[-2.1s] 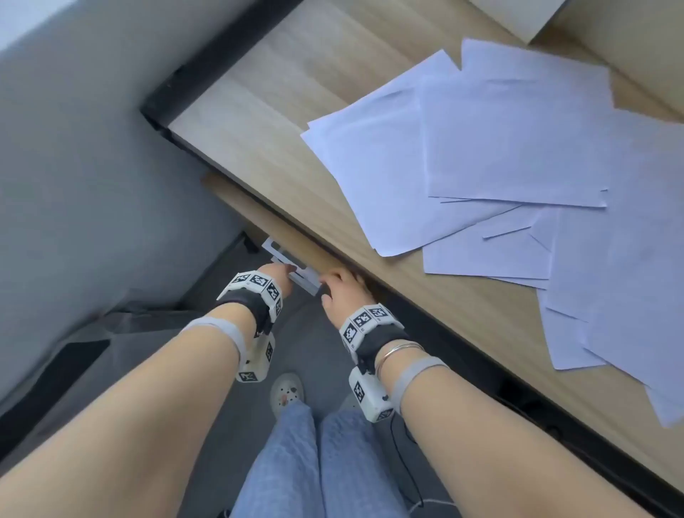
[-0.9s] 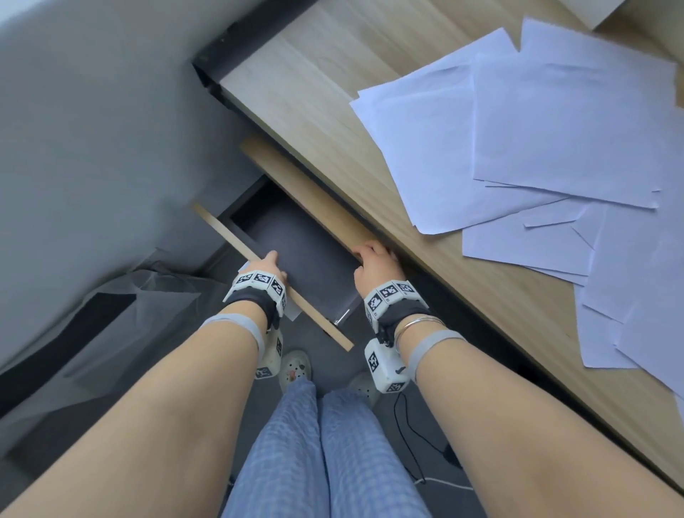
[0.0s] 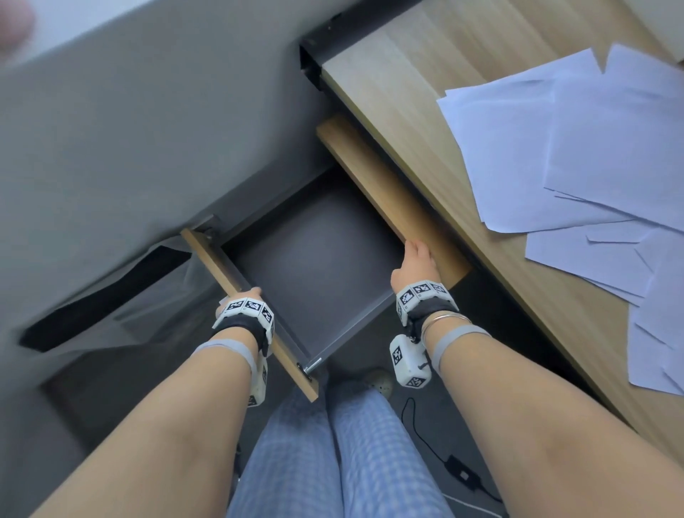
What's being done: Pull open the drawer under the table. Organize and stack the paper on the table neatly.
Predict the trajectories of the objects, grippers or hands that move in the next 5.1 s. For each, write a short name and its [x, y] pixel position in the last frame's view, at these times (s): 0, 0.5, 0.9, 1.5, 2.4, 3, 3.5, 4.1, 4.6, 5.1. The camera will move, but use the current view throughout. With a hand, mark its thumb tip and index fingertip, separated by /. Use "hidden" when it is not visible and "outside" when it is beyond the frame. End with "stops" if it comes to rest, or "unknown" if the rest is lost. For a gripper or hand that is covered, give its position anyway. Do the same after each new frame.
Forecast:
grey drawer with wooden front: [294, 272] [290, 274] [312, 284] [312, 284] hidden hidden hidden hidden hidden hidden
stack of white paper: [598, 150] [598, 150] [598, 150] [598, 150] [611, 157] [608, 165] [631, 172] [651, 187] [645, 183] [613, 221]
left hand: [259, 335]/[257, 305] [254, 342]/[249, 311] [280, 298]/[284, 279] [469, 177]/[462, 176] [586, 131]/[575, 108] [587, 115]/[566, 69] [610, 141]/[576, 116] [626, 137]/[610, 97] [661, 75]/[615, 59] [630, 132]/[595, 108]
right hand: [407, 269]/[411, 239] [401, 274]/[411, 241] [411, 260]/[403, 265] [588, 230]/[570, 237] outside [678, 213]/outside [679, 219]/outside outside outside outside

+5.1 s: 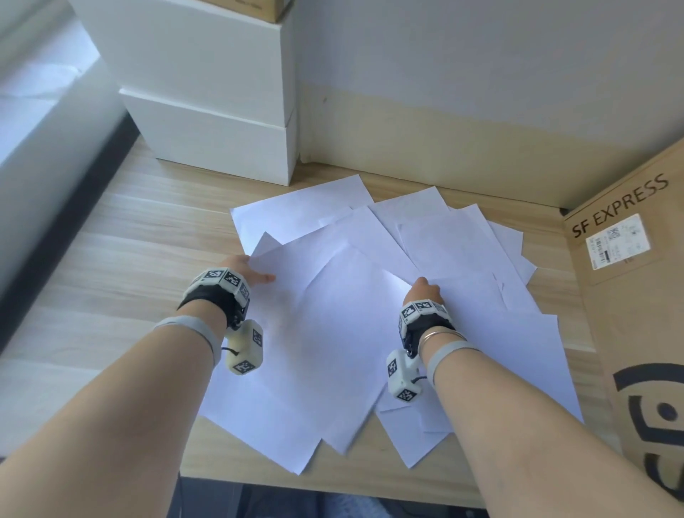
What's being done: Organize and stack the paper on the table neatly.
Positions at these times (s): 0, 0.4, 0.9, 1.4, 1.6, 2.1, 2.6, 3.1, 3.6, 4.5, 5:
stack of white paper: [326, 326] [331, 319] [333, 322] [318, 272] [320, 236] [315, 183] [331, 158] [297, 208] [290, 201] [304, 209] [299, 208]
left hand: [274, 277]/[248, 264] [281, 281]/[252, 255] [303, 294]/[288, 276] [258, 255]/[257, 231] [252, 240]/[245, 222] [254, 212]/[235, 188] [269, 198]/[251, 173] [254, 208]/[244, 189] [255, 159]/[220, 132] [267, 231]/[260, 226] [264, 232]/[257, 224]
right hand: [420, 297]/[422, 286] [402, 299]/[421, 281] [393, 294]/[423, 271] [379, 284]/[418, 265] [354, 265]/[373, 256] [368, 211]/[377, 210] [378, 206]/[387, 193] [351, 221]/[361, 207] [340, 185]/[351, 172] [336, 241]/[343, 234] [332, 248]/[340, 248]

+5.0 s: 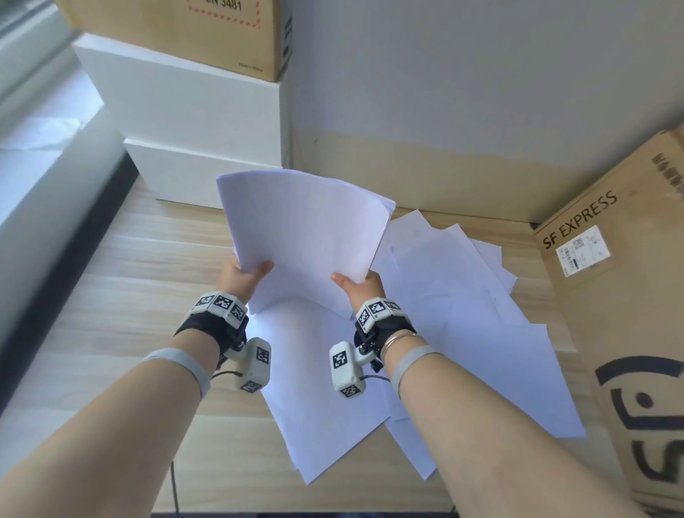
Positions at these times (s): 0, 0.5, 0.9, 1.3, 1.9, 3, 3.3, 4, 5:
stack of white paper: [305, 240] [346, 274] [359, 297] [362, 298] [343, 298] [362, 304] [356, 300] [334, 305] [344, 320]
bunch of white paper sheets: [508, 368] [508, 368] [515, 373] [501, 374] [456, 334] [476, 361] [473, 354] [465, 314] hidden
left hand: [270, 263]/[261, 256] [314, 280]/[313, 276] [326, 298]/[325, 296] [331, 299]/[330, 296] [312, 301]/[309, 298] [329, 303]/[329, 301] [326, 300]/[324, 298] [302, 310]/[295, 306] [320, 310]/[313, 306]
right hand: [334, 274]/[340, 273] [378, 285]/[382, 281] [457, 336]/[440, 313] [465, 336]/[453, 321] [421, 324]/[415, 290] [465, 328]/[481, 321] [470, 315]/[478, 308] [499, 284]/[493, 282] [384, 293]/[387, 288]

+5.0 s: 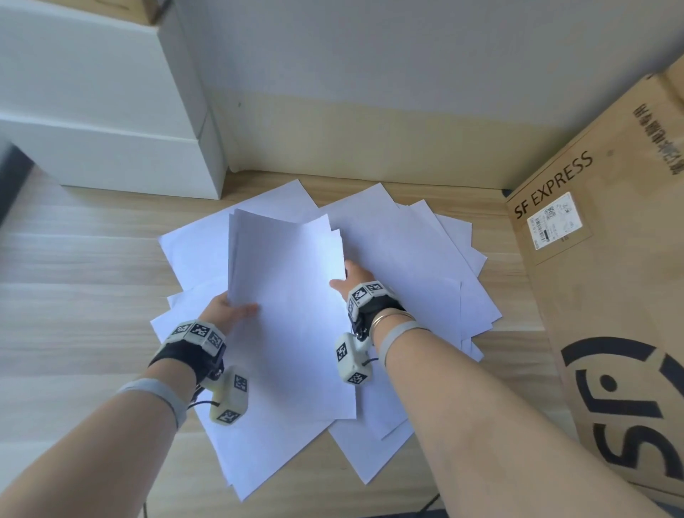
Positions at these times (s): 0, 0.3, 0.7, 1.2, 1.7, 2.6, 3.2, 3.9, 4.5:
stack of white paper: [289, 315] [291, 308] [299, 301] [300, 297] [308, 293] [303, 297] [290, 308] [300, 315] [310, 195]
bunch of white paper sheets: [422, 310] [422, 310] [408, 285] [419, 273] [437, 266] [443, 268] [433, 288] hidden hidden
left hand: [259, 307]/[253, 301] [256, 292]/[252, 290] [267, 285]/[264, 283] [269, 282]/[264, 281] [277, 282]/[274, 281] [271, 286]/[267, 282] [259, 301]/[252, 295] [274, 308]/[267, 301] [280, 226]/[267, 208]
right hand: [334, 282]/[339, 274] [378, 292]/[381, 257] [375, 296]/[382, 263] [383, 285]/[393, 269] [430, 274]/[450, 266] [448, 270]/[447, 266] [446, 267]/[446, 261] [344, 297]/[358, 291] [374, 218]/[375, 198]

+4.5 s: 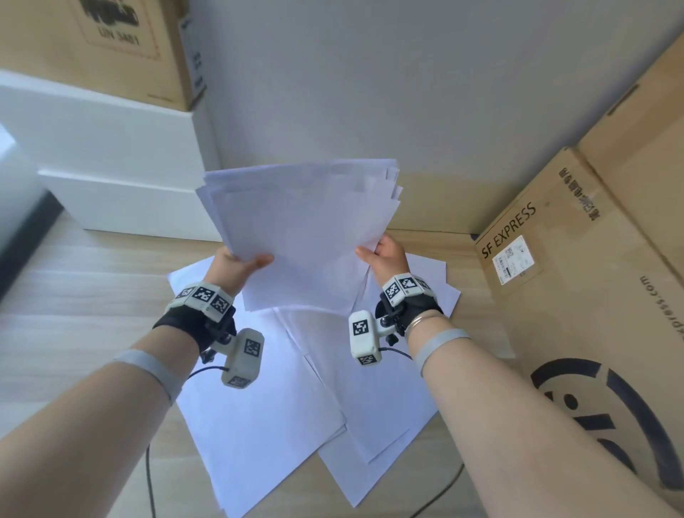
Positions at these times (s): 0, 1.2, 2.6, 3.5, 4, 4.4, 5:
stack of white paper: [305, 235] [306, 243] [277, 264] [199, 344] [203, 345] [201, 346] [218, 342]
bunch of white paper sheets: [374, 385] [374, 385] [374, 385] [374, 385] [331, 360] [330, 358] [301, 348]
left hand: [280, 259]/[269, 245] [277, 259]/[268, 247] [247, 282]/[243, 279] [158, 366]/[155, 362] [163, 365]/[159, 363] [164, 367]/[161, 362] [180, 360]/[177, 357]
right hand: [357, 254]/[358, 238] [372, 173]/[361, 195] [315, 280]/[316, 273] [270, 369]/[271, 321] [279, 364]/[287, 333] [282, 362]/[287, 337] [313, 343]/[332, 335]

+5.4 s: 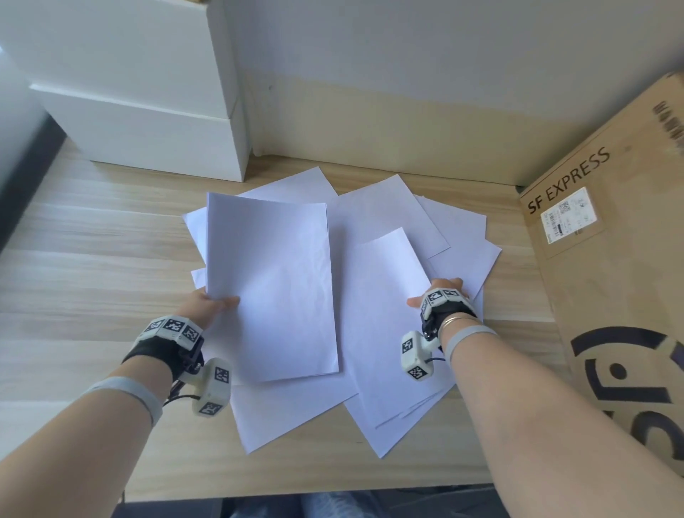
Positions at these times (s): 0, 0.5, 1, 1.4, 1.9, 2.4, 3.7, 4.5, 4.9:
stack of white paper: [271, 288] [280, 279] [275, 268] [260, 258] [261, 256] [270, 257] [301, 273] [304, 277] [305, 279]
bunch of white paper sheets: [385, 315] [387, 312] [373, 271] [358, 253] [356, 247] [374, 260] [419, 282] [416, 276] [414, 273]
left hand: [236, 302]/[233, 297] [246, 289]/[241, 287] [242, 282]/[238, 278] [229, 273]/[229, 273] [229, 271]/[230, 267] [237, 272]/[236, 268] [270, 281]/[269, 281] [272, 284]/[270, 285] [274, 287]/[271, 288]
right hand: [407, 304]/[430, 296] [410, 292]/[426, 285] [386, 234]/[393, 226] [351, 205]/[350, 195] [352, 203]/[354, 200] [402, 222]/[402, 224] [456, 278]/[466, 279] unknown

